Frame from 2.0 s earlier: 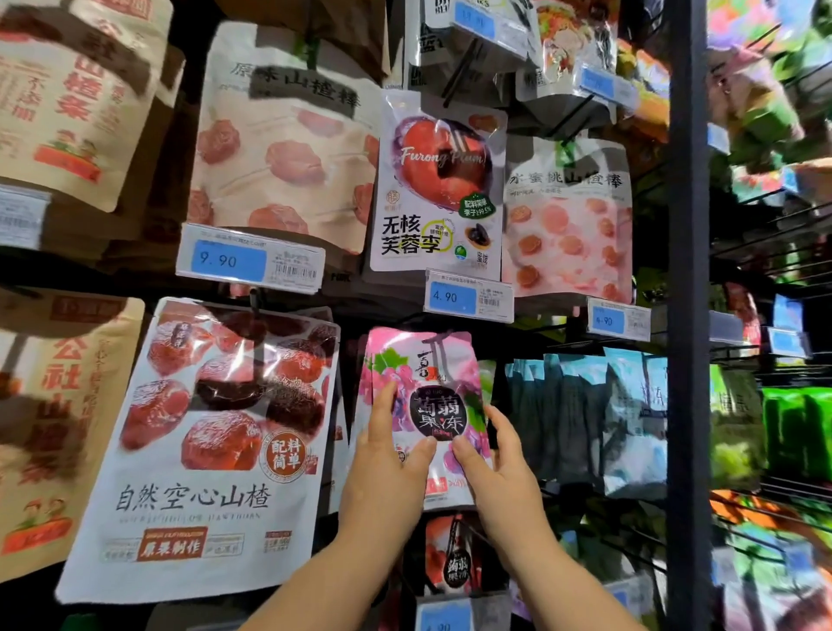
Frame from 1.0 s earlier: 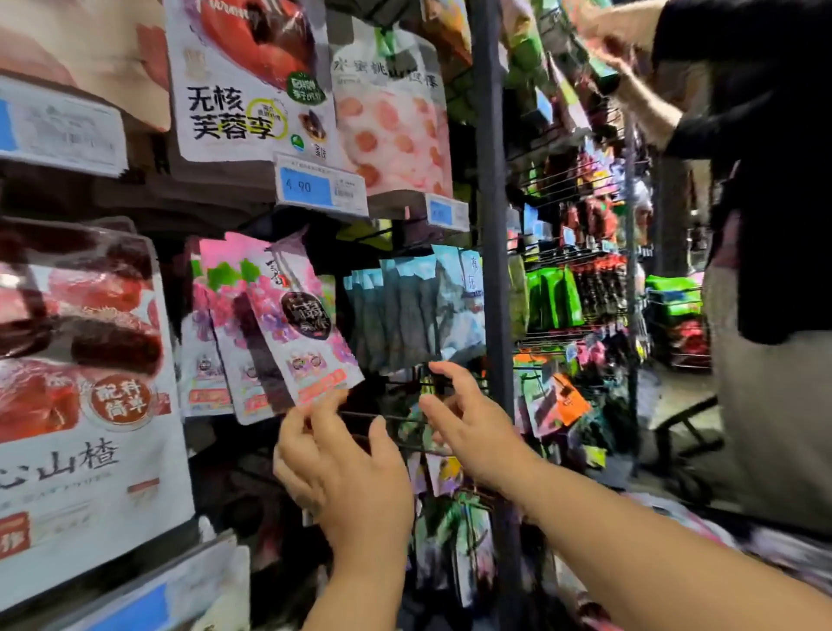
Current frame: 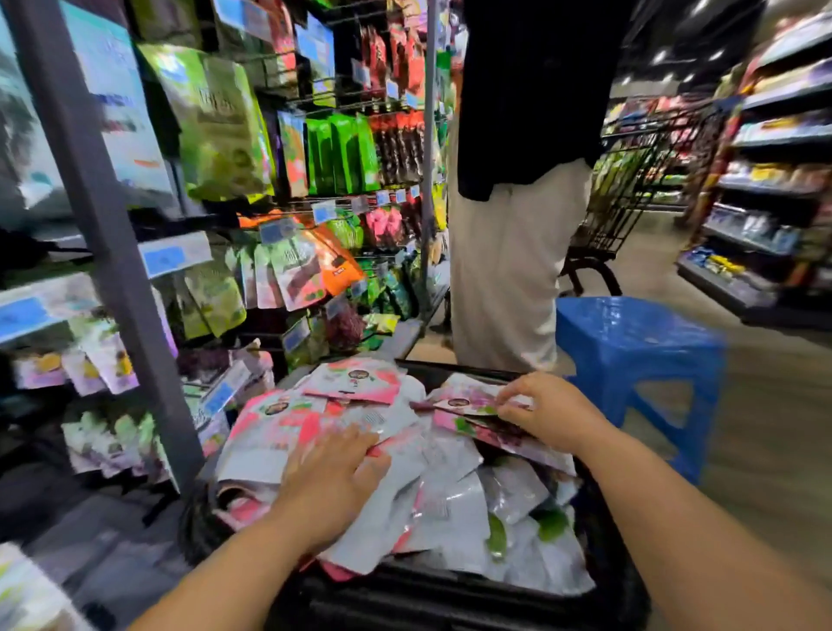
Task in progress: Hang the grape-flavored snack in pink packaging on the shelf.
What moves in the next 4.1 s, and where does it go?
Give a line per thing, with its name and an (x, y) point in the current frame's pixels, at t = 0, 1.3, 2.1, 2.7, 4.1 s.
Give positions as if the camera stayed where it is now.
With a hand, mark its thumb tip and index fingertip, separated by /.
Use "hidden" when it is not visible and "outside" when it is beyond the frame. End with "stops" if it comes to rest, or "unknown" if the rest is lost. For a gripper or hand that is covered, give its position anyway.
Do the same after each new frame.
pink grape jelly pouch: (474, 397) (471, 388) (429, 391) (387, 402) (379, 403)
pink grape jelly pouch: (501, 433) (501, 433) (501, 433) (495, 414) (468, 388)
left hand: (382, 450)/(380, 425) (392, 457)/(383, 435) (454, 455)/(442, 414) (417, 445)/(397, 411) (428, 435)/(407, 415)
right hand: (494, 411)/(494, 408) (491, 348)/(494, 359) (497, 299)/(491, 312) (507, 426)/(499, 412) (495, 295)/(485, 316)

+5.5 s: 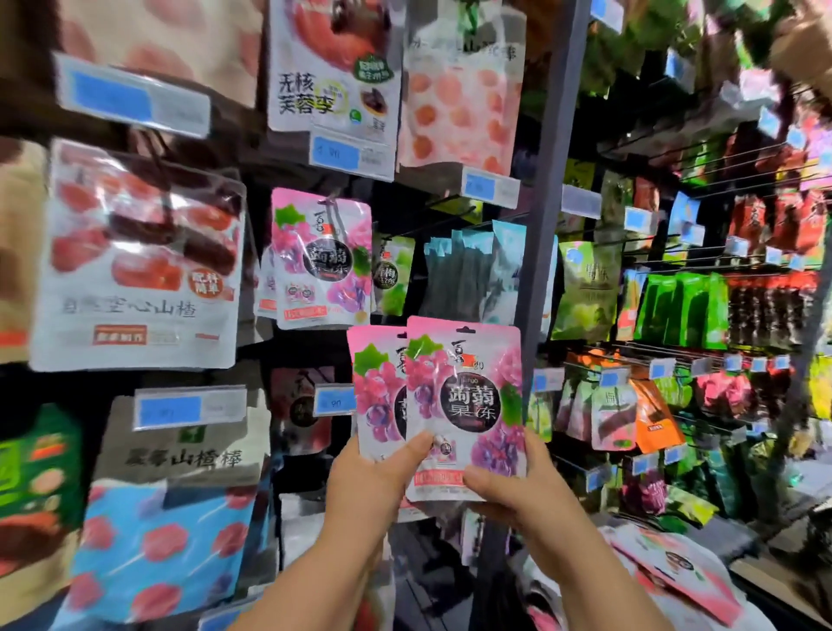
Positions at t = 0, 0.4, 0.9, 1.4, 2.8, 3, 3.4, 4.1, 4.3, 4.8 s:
pink grape jelly pouch: (386, 403) (292, 334) (230, 309) (200, 300) (261, 275) (291, 250) (307, 235) (308, 249) (307, 245) (303, 239)
pink grape jelly pouch: (464, 406) (379, 332) (336, 264) (325, 246) (316, 216) hidden hidden hidden hidden hidden
left hand: (434, 431)/(409, 411) (355, 376)/(326, 365) (255, 361)/(237, 341) (235, 344)/(211, 330) (265, 310)/(270, 299) (292, 268)/(284, 259) (303, 261)/(298, 246) (303, 273)/(289, 232) (309, 297)/(291, 260) (385, 373)/(379, 360)
right hand: (457, 485)/(482, 423) (374, 403)/(401, 355) (336, 317)/(366, 281) (329, 298)/(351, 270) (294, 294)/(325, 252) (322, 269)/(353, 231) (331, 256)/(354, 224) (328, 269)/(349, 236) (332, 282)/(357, 249) (426, 380)/(436, 354)

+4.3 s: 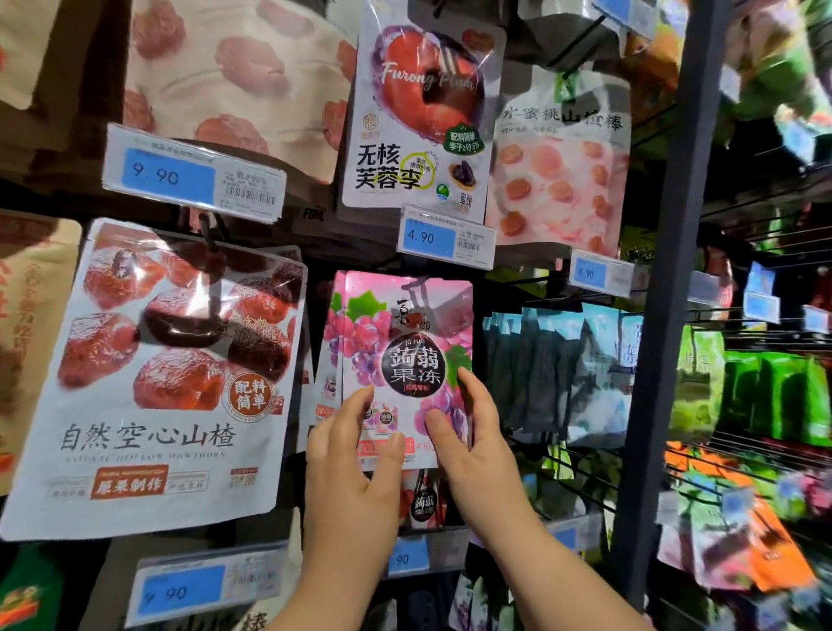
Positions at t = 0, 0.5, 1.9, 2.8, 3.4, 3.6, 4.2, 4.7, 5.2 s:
left hand: (401, 431)/(384, 385) (511, 563)/(510, 553) outside outside outside outside outside outside outside
right hand: (428, 409)/(456, 360) (559, 564)/(571, 522) outside outside outside outside unknown

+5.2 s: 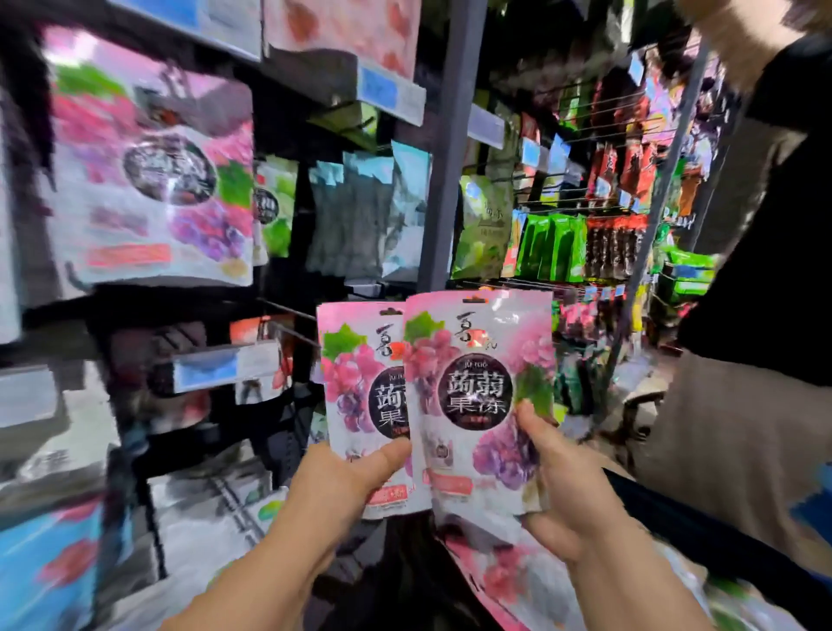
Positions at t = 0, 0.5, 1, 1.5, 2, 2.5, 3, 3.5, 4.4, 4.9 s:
pink grape jelly pouch: (370, 406) (188, 368) (72, 263) outside outside (74, 191) (208, 184) (204, 176) (210, 198) (203, 204)
pink grape jelly pouch: (478, 401) (277, 344) (194, 211) (171, 163) (164, 172) outside stops
left hand: (418, 439)/(402, 455) (227, 399)/(196, 428) (82, 278)/(49, 310) outside outside outside/(34, 216) (120, 108)/(144, 155) (128, 119)/(117, 142) (149, 163)/(69, 65) (164, 171)/(93, 92)
right hand: (514, 405)/(473, 415) (314, 330)/(296, 378) (185, 259)/(219, 253) (185, 190)/(187, 196) (149, 172)/(182, 217) (156, 132)/(149, 189) (209, 171)/(219, 128) (213, 153)/(211, 121) (204, 174)/(214, 138) (201, 185)/(251, 134)

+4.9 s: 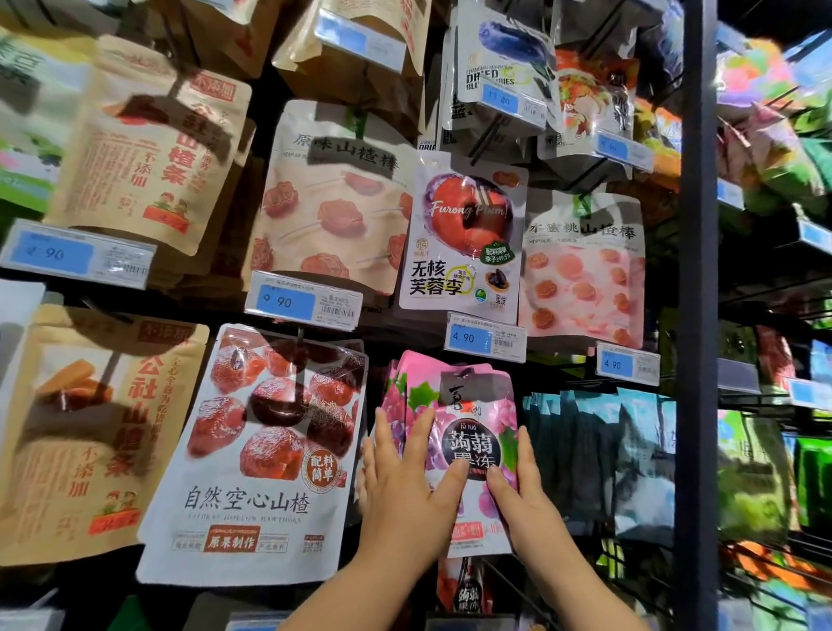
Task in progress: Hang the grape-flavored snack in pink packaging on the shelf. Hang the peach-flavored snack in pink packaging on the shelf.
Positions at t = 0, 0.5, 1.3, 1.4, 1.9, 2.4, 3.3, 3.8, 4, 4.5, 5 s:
pink grape jelly pouch: (465, 455) (461, 459) (435, 444) (435, 443) (434, 440) (432, 431) (444, 466) stops
left hand: (467, 457)/(432, 401) (476, 472)/(433, 402) (446, 454)/(403, 397) (451, 452)/(398, 395) (450, 464)/(388, 415) (448, 497)/(416, 434) outside outside outside outside outside
right hand: (485, 462)/(521, 415) (487, 454)/(515, 419) (462, 450)/(488, 419) (467, 450)/(486, 421) (462, 460)/(490, 436) (493, 473)/(512, 447) outside outside outside outside outside

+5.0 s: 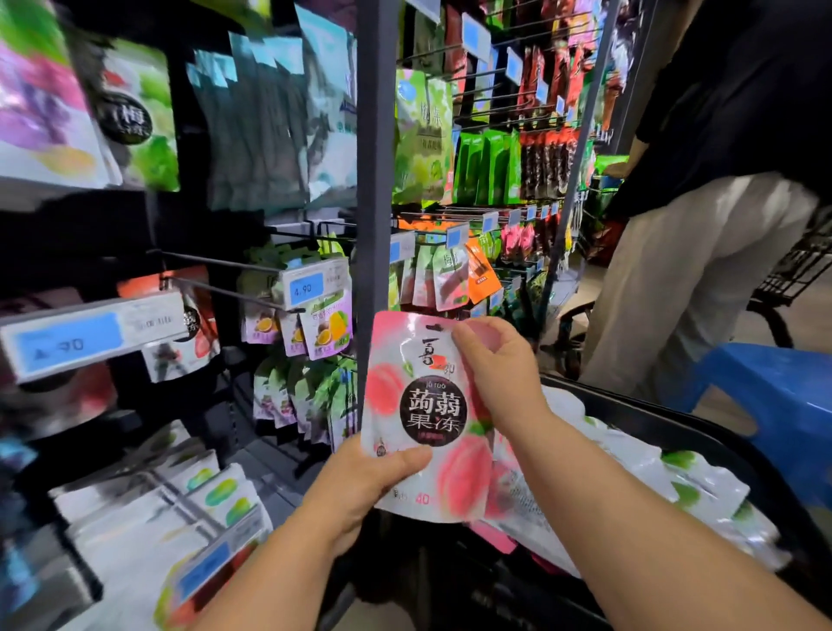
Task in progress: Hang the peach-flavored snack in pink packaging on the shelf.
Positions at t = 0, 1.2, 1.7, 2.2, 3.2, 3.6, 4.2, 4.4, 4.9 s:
pink peach jelly pouch: (429, 414) (347, 417) (339, 416) (357, 423) (295, 401) (132, 446) outside outside outside
pink peach jelly pouch: hidden (450, 436) (450, 425) (448, 414) (394, 389) (261, 445) (176, 485) (163, 467) (138, 457)
left hand: (439, 470)/(426, 435) (361, 453)/(351, 437) (350, 455)/(341, 436) (370, 463)/(361, 441) (357, 443)/(342, 425) (207, 516)/(196, 486) outside outside outside
right hand: (458, 322)/(461, 328) (430, 442)/(468, 444) (434, 454)/(451, 420) (464, 416)/(454, 413) (399, 403)/(405, 380) (283, 516)/(281, 448) (217, 519)/(207, 486) (204, 498)/(201, 468) (181, 480)/(181, 456)

